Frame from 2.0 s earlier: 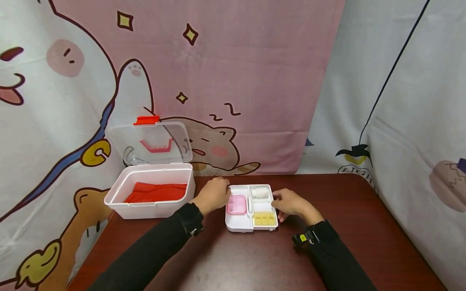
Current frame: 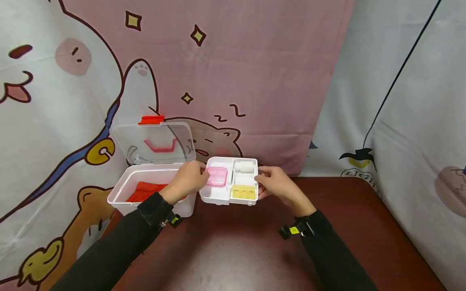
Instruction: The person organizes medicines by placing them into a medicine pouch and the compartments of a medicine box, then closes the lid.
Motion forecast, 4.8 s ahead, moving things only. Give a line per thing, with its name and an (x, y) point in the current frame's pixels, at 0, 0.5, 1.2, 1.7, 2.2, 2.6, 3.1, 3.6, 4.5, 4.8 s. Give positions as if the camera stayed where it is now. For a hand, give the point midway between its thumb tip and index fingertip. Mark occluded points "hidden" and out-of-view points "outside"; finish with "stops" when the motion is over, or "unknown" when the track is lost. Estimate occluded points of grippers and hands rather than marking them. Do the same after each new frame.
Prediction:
white compartment tray with medicines: (230, 181) (189, 180) (150, 181) (143, 180) stops
left hand: (206, 177) (169, 173) (128, 174) (121, 174) stops
right hand: (255, 176) (213, 176) (175, 174) (167, 175) (162, 175) (161, 175) stops

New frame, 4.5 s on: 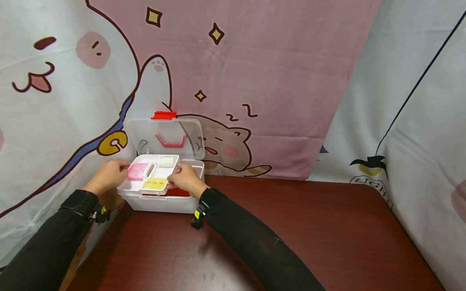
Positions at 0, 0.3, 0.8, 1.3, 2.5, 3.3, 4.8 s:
white compartment tray with medicines: (149, 175) (148, 174) (149, 177) (151, 177) (247, 188) stops
white medicine box with clear lid and red handle: (163, 184) (163, 184) (163, 184) (163, 184) (164, 184) (196, 190) (260, 195)
left hand: (129, 168) (128, 168) (129, 173) (129, 172) (140, 149) (163, 154) (221, 157)
right hand: (169, 175) (168, 174) (170, 180) (175, 173) (206, 160) (236, 163) (306, 160)

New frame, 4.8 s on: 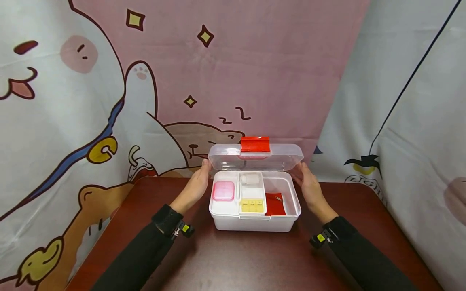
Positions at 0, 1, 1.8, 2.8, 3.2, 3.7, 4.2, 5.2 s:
left hand: (214, 160) (215, 176) (223, 191) (235, 197) (241, 190) (252, 186) (250, 194) (255, 199)
right hand: (301, 161) (300, 179) (290, 191) (276, 201) (272, 194) (263, 186) (262, 194) (263, 201)

